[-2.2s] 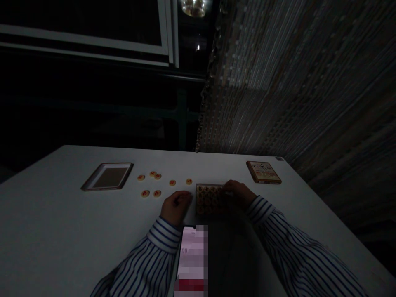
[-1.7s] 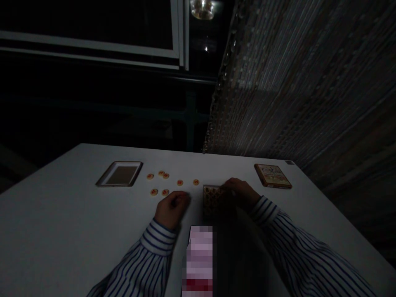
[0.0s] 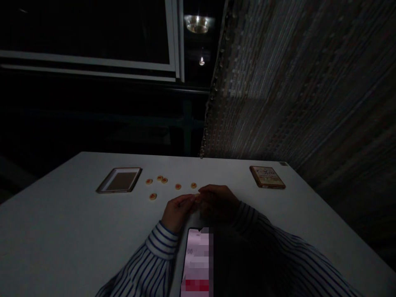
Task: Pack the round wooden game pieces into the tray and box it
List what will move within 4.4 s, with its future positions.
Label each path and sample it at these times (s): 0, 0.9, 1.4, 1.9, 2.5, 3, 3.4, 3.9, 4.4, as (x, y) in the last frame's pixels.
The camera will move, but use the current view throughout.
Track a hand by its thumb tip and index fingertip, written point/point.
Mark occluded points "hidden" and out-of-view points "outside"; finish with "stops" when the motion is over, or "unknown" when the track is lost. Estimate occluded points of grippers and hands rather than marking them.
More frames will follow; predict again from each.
round wooden game piece: (153, 196) (153, 196) (153, 196) (153, 196) (153, 196) (153, 196) (152, 197) (162, 194) (189, 194)
left hand: (196, 198)/(198, 197) (196, 195)/(197, 195) (196, 198)/(197, 198) (195, 198)/(197, 199) (192, 197)/(193, 197) (150, 200)/(149, 198) (153, 198)/(151, 194) (166, 196)/(165, 192) (191, 196)/(189, 191)
right hand: (200, 198)/(198, 193) (222, 196)/(217, 192) (222, 199)/(220, 197) (222, 200)/(219, 197) (222, 194)/(217, 189) (193, 192)/(192, 192) (171, 194)/(171, 195) (176, 193)/(173, 192) (191, 194)/(191, 191)

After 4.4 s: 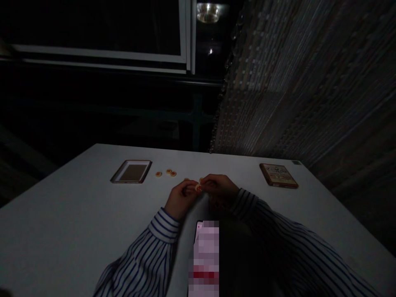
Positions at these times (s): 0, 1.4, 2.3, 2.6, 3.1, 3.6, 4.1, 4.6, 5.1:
round wooden game piece: (187, 180) (187, 180) (187, 180) (187, 180) (187, 180) (187, 180) (201, 180) (209, 186) (208, 187)
left hand: (202, 190)/(199, 185) (201, 191)/(201, 190) (200, 191)/(201, 190) (194, 191)/(194, 190) (182, 188)/(181, 184) (188, 181)/(188, 179) (202, 184)/(201, 179) (210, 188)/(209, 185) (207, 187)/(206, 185)
right hand: (201, 188)/(201, 185) (221, 194)/(224, 194) (223, 191)/(219, 187) (223, 183)/(221, 182) (213, 181)/(211, 181) (197, 178)/(195, 178) (203, 180)/(203, 180) (212, 189)/(209, 188) (211, 187)/(210, 186)

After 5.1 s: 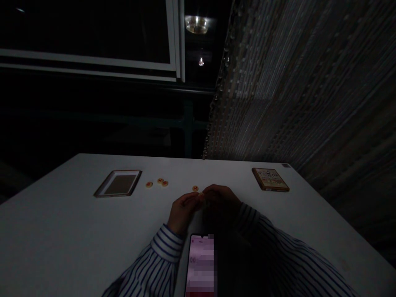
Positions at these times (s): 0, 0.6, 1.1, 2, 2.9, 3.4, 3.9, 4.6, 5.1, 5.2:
round wooden game piece: (149, 184) (149, 184) (149, 184) (149, 184) (145, 183) (151, 183) (183, 191) (206, 193) stops
left hand: (200, 197)/(199, 194) (199, 198)/(198, 196) (194, 197)/(193, 197) (190, 197)/(189, 196) (143, 190)/(145, 181) (149, 184)/(153, 183) (183, 191)/(184, 186) (201, 193)/(203, 190) (196, 198)/(195, 196) (195, 198)/(195, 196)
right hand: (205, 196)/(203, 195) (205, 200)/(201, 194) (207, 201)/(209, 199) (208, 200)/(209, 199) (149, 186)/(149, 182) (151, 186)/(154, 183) (184, 189)/(184, 188) (208, 196)/(206, 190) stops

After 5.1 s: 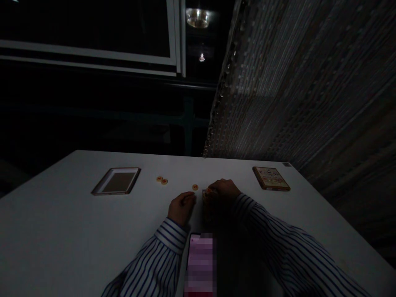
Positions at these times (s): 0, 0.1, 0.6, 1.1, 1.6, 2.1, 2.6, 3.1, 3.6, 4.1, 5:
round wooden game piece: (195, 187) (195, 187) (195, 187) (195, 187) (195, 187) (194, 186) (198, 188) (208, 195) (215, 192) hidden hidden
left hand: (195, 197)/(195, 195) (195, 197)/(194, 195) (195, 197)/(195, 195) (194, 197)/(194, 196) (190, 194)/(190, 190) (189, 189)/(190, 183) (194, 188)/(199, 189) (205, 195)/(207, 191) (200, 192)/(202, 192) (196, 195)/(197, 197) (196, 197)/(198, 197)
right hand: (210, 193)/(210, 189) (208, 193)/(208, 190) (208, 193)/(208, 192) (208, 193)/(207, 193) (212, 184)/(209, 183) (194, 187)/(195, 185) (197, 191)/(198, 185) (209, 195)/(208, 190) (216, 195)/(213, 190) (217, 196)/(215, 191) (215, 195)/(213, 193)

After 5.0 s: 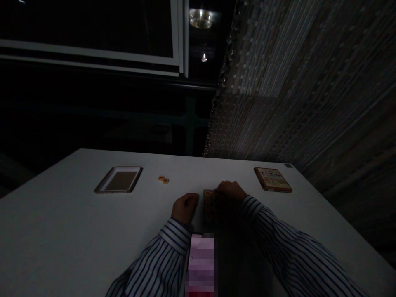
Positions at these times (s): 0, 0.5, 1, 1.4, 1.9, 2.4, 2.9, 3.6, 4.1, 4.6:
round wooden game piece: (161, 178) (161, 178) (161, 178) (159, 177) (157, 175) (172, 185) (194, 190) (224, 191) (224, 193) hidden
left hand: (198, 197)/(200, 197) (198, 197)/(200, 197) (168, 188)/(169, 186) (153, 182)/(156, 176) (152, 178)/(156, 177) (171, 184)/(175, 182) (194, 191)/(195, 188) (201, 196)/(202, 196) (199, 198)/(200, 199) (199, 198)/(201, 199)
right hand: (217, 195)/(215, 193) (217, 195)/(214, 193) (196, 185)/(193, 182) (160, 180)/(163, 176) (156, 178)/(157, 174) (173, 183)/(176, 183) (195, 193)/(193, 188) (226, 195)/(223, 188) (225, 196)/(222, 191) (224, 196)/(221, 192)

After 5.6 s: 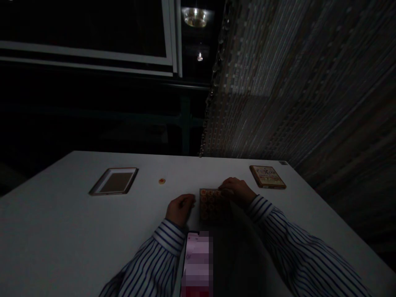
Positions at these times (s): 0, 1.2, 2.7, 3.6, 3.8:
round wooden game piece: (162, 181) (162, 180) (221, 189) hidden hidden
left hand: (193, 197)/(195, 197) (158, 180)/(159, 176) (197, 195)/(195, 193) (194, 199)/(194, 197) (195, 200)/(195, 198)
right hand: (224, 192)/(219, 189) (161, 183)/(163, 179) (224, 193)/(221, 187) (227, 194)/(224, 190) (227, 194)/(223, 192)

